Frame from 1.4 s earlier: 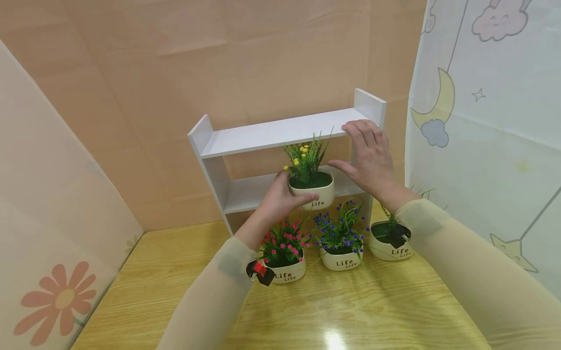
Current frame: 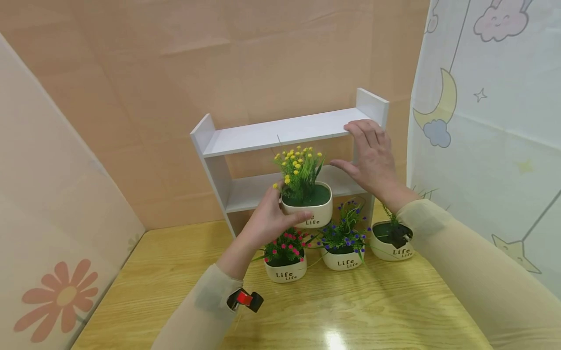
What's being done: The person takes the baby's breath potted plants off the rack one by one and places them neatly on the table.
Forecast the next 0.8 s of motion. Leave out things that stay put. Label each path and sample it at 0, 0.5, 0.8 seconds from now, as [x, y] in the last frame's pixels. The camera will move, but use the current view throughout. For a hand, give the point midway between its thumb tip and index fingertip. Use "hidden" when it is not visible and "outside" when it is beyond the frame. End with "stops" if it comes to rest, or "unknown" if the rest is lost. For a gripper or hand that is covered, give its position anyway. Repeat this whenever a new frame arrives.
yellow-flowered plant in white pot: [306, 196] [300, 203] [294, 207]
left hand: [308, 197] [302, 207] [297, 212]

